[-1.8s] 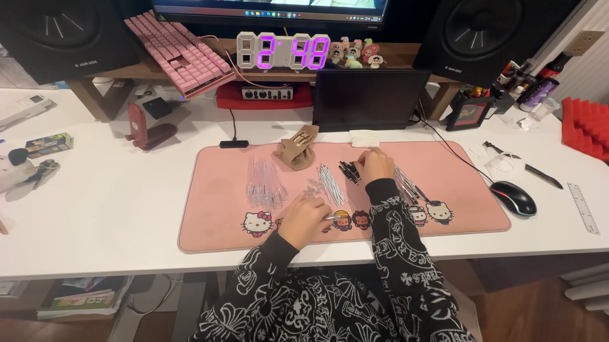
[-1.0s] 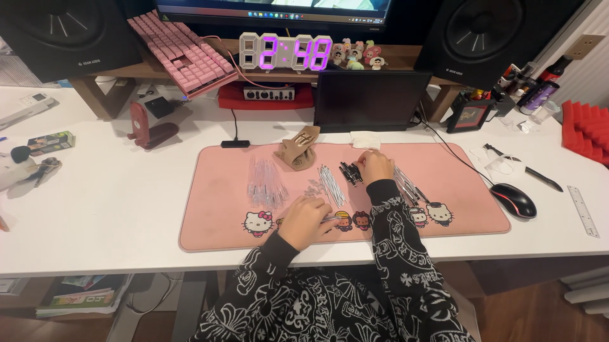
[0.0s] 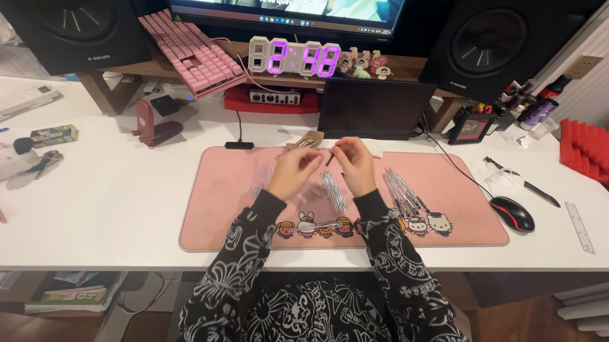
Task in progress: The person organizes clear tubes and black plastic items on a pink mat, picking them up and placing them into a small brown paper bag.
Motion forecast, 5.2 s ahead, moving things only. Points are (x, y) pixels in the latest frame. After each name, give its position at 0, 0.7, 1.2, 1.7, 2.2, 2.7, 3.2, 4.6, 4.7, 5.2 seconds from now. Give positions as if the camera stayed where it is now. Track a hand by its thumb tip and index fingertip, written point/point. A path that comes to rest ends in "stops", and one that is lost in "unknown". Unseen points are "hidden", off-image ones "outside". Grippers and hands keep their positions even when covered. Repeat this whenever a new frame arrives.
small black plastic pen part: (330, 160) (298, 138) (294, 136) (302, 141) (304, 152) hidden hidden hidden hidden hidden
left hand: (322, 158)/(323, 154) (293, 149)/(293, 148) (289, 148)/(291, 147) (300, 151)/(298, 152) (302, 156)/(303, 156) (302, 157)/(302, 154) (295, 147)/(297, 147) stops
right hand: (335, 148)/(337, 141) (317, 136)/(321, 128) (317, 133)/(334, 119) (327, 132)/(311, 137) (307, 147)/(305, 149) (311, 144)/(309, 142) (304, 147)/(303, 145) (305, 147)/(308, 149) stops

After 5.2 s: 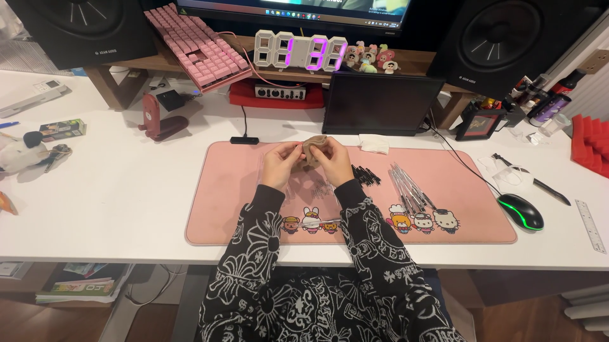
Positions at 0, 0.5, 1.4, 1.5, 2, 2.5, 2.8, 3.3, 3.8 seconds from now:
small black plastic pen part: hidden hidden (291, 144) (290, 145) (303, 147) hidden hidden hidden hidden
left hand: (302, 146)/(301, 141) (304, 150)/(302, 144) (300, 145)/(301, 141) (297, 143)/(298, 140) (308, 156)/(308, 152) (306, 149)/(309, 164) (305, 153)/(310, 158) (310, 156)/(306, 153) (303, 150)/(305, 160)

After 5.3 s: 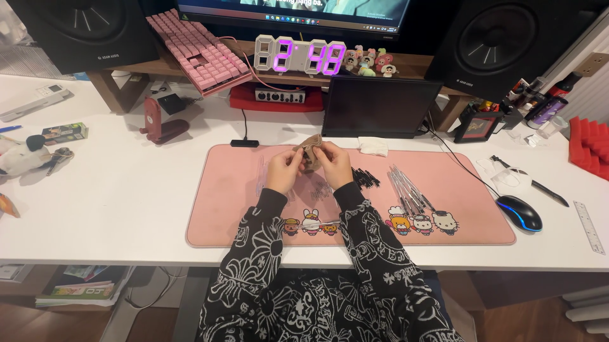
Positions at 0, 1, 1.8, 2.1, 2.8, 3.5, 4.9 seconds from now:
left hand: (301, 149)/(305, 161) (304, 152)/(301, 153) (302, 148)/(301, 145) (292, 142)/(293, 138) (308, 157)/(307, 152) stops

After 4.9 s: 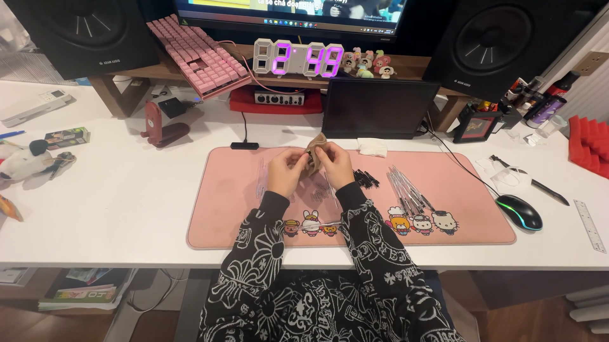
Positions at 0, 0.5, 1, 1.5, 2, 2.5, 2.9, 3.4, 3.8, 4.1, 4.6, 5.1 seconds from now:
small black plastic pen part: hidden hidden hidden (308, 148) (333, 142) (337, 136) (332, 147) (330, 147) (333, 150) stops
clear plastic pen tube: (322, 224) (322, 224) (322, 224) (322, 224) (322, 224) (333, 222) (323, 179) (317, 168) (317, 172) stops
left hand: (309, 154)/(307, 152) (308, 154)/(307, 153) (295, 150)/(298, 149) (306, 154)/(303, 151) (327, 187)/(324, 178) (329, 225)/(327, 221) (326, 184)/(326, 178) (317, 168)/(320, 166) (318, 175)/(318, 170) stops
right hand: (315, 147)/(315, 152) (315, 146)/(314, 149) (325, 141)/(322, 139) (311, 153)/(310, 147) (334, 140)/(329, 139) (339, 142)/(339, 140) stops

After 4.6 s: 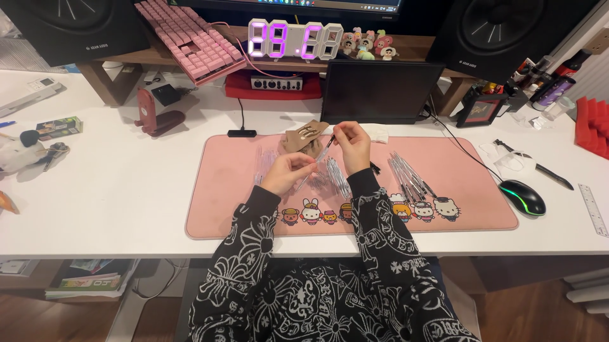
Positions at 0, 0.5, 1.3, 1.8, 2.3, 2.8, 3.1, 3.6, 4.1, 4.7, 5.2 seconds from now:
small black plastic pen part: (331, 141) (332, 141) (334, 140) (332, 141) (331, 141) (330, 142) (323, 143) (321, 142) (317, 140) hidden hidden
right hand: (336, 127)/(337, 125) (338, 126)/(339, 124) (340, 126)/(340, 125) (338, 126)/(339, 126) (336, 126)/(338, 125) (333, 127)/(335, 127) (322, 134)/(325, 132) (323, 134)/(319, 133) (313, 141)/(315, 132) (318, 140)/(324, 120) (320, 139)/(326, 125)

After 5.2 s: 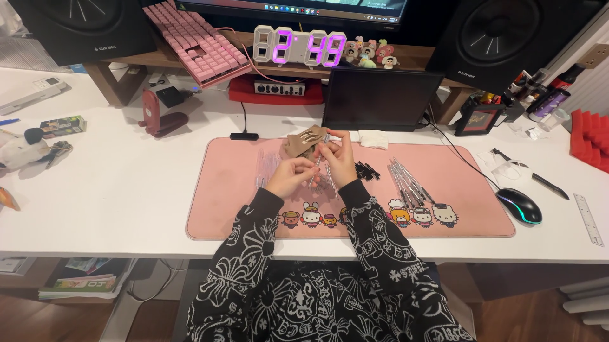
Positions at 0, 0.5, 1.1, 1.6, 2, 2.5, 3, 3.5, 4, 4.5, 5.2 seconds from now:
clear plastic pen tube: (318, 159) (319, 156) (297, 144) (297, 154) (299, 155) (299, 152) (299, 151) (306, 165) (314, 142) (297, 153) (310, 144)
left hand: (318, 169)/(319, 169) (317, 166)/(319, 164) (293, 145)/(295, 140) (285, 141)/(292, 142) (286, 144)/(294, 145) (286, 144)/(294, 143) (296, 146)/(304, 145) (307, 159)/(317, 161) (280, 138)/(297, 142) (295, 145)/(303, 147) (275, 137)/(293, 143)
right hand: (321, 143)/(328, 130) (322, 141)/(322, 132) (317, 148)/(320, 146) (307, 173)/(298, 151) (311, 168)/(300, 155) (331, 151)/(303, 155) (329, 152)/(299, 152) (321, 146)/(313, 141) (342, 134)/(336, 132) (325, 144)/(310, 146) (336, 138)/(330, 137)

